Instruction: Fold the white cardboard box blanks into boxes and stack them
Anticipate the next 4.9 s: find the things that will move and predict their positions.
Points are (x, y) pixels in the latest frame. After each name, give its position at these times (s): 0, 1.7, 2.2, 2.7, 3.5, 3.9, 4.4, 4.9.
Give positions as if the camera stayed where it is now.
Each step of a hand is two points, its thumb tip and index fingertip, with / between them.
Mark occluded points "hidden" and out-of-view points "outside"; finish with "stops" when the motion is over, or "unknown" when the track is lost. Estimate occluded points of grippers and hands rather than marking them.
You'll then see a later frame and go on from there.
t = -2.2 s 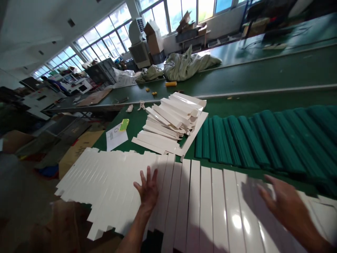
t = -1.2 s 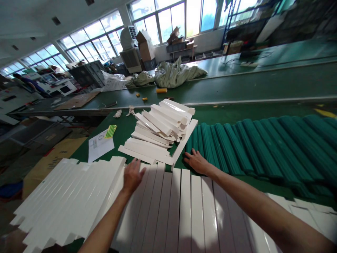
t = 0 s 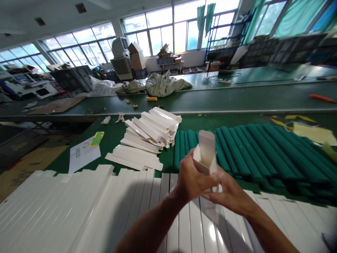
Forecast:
long white cardboard box: (205, 163) (226, 193) (230, 200) (230, 214) (234, 202) (237, 204) (233, 198) (232, 198)
bundle of green sticks: (177, 149) (126, 60) hidden (308, 166) (238, 186) (240, 191) (239, 178) hidden

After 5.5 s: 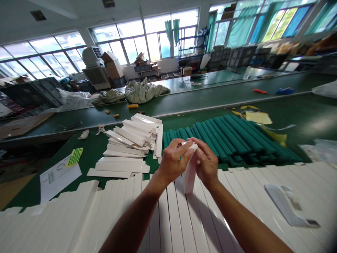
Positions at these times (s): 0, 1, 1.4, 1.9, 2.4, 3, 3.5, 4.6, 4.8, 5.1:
long white cardboard box: (190, 171) (189, 170) (189, 171) (197, 166) (200, 167) (197, 171) (201, 173) (200, 180) (201, 181) (198, 179)
white tape dispenser: (288, 205) (288, 205) (288, 205) (288, 205) (288, 205) (288, 205) (270, 191) (250, 184) stops
left hand: (191, 149)/(194, 142) (189, 148)/(195, 144) (191, 153)/(198, 146) (191, 151)/(200, 142) (192, 151)/(201, 144) (191, 155)/(201, 147) (195, 157)/(204, 149) (194, 159)/(202, 151) (194, 157)/(202, 150) (193, 155)/(201, 147)
right hand: (197, 149)/(192, 141) (196, 147)/(191, 142) (198, 148)/(193, 145) (201, 145)/(193, 144) (202, 147)/(197, 142) (213, 154)/(211, 148) (265, 197)/(281, 204) (260, 185)/(259, 190) (255, 192)/(262, 199) (254, 198)/(259, 202)

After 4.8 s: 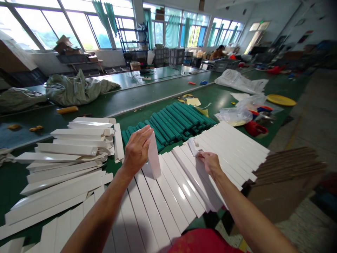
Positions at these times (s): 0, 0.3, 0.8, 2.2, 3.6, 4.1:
long white cardboard box: (154, 156) (151, 155) (137, 162) (120, 164) hidden outside
long white cardboard box: (57, 197) (57, 197) (57, 197) (57, 197) (57, 197) (107, 171)
bundle of green sticks: (125, 138) (125, 138) (125, 138) (125, 138) (134, 130) (136, 132)
left hand: (150, 141)/(155, 131) (148, 139)/(154, 130) (150, 139)/(154, 126) (157, 148)/(145, 136) (93, 183)/(92, 175) (120, 160)/(110, 144)
right hand: (199, 151)/(202, 153) (199, 155)/(201, 156) (187, 154)/(191, 155) unknown

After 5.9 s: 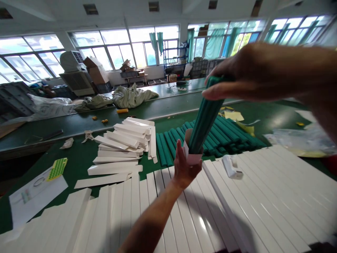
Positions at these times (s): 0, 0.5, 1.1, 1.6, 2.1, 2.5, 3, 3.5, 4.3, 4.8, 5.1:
long white cardboard box: (192, 156) (189, 157) (188, 160) (187, 160) (186, 161) (186, 161) (192, 164) (198, 161) (188, 161) (184, 166) (185, 169)
left hand: (199, 160)/(178, 141) (198, 160)/(181, 146) (182, 147)/(185, 146) (186, 150)/(186, 139) (184, 147)/(188, 139) (183, 150)/(188, 144) (187, 149)/(195, 137) (189, 150)/(197, 137) (184, 152)/(186, 139) (184, 147)/(185, 140) (187, 152)/(187, 139)

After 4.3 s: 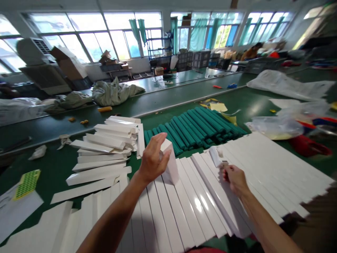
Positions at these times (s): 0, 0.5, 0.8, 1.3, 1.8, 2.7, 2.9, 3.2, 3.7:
long white cardboard box: (171, 163) (166, 168) (167, 172) (178, 161) (173, 164) (113, 238) (95, 250) (88, 236) (87, 225)
left hand: (167, 151)/(169, 137) (168, 146)/(168, 138) (171, 151)/(170, 137) (182, 156)/(172, 137) (179, 156)/(183, 144) (125, 181)/(118, 175) (108, 194)/(103, 193) (98, 200)/(94, 193) (134, 160)/(139, 153)
right hand: (219, 163)/(223, 168) (222, 166)/(226, 171) (206, 168)/(211, 176) (184, 150)/(190, 160) (178, 148)/(188, 160) (158, 196)/(163, 196) (164, 186)/(168, 188) (172, 168)/(176, 171) (161, 164)/(165, 167)

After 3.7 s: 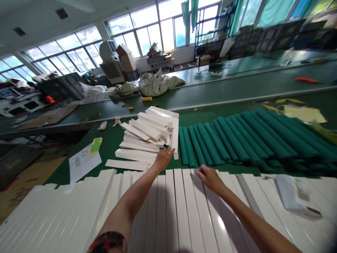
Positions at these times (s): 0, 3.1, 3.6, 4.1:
long white cardboard box: (174, 137) (255, 192) (223, 175) (209, 184)
bundle of green sticks: (184, 146) hidden (223, 168) hidden
left hand: (168, 155)/(173, 150) (271, 209)/(250, 168) (244, 188)/(222, 152) (203, 156)/(204, 143)

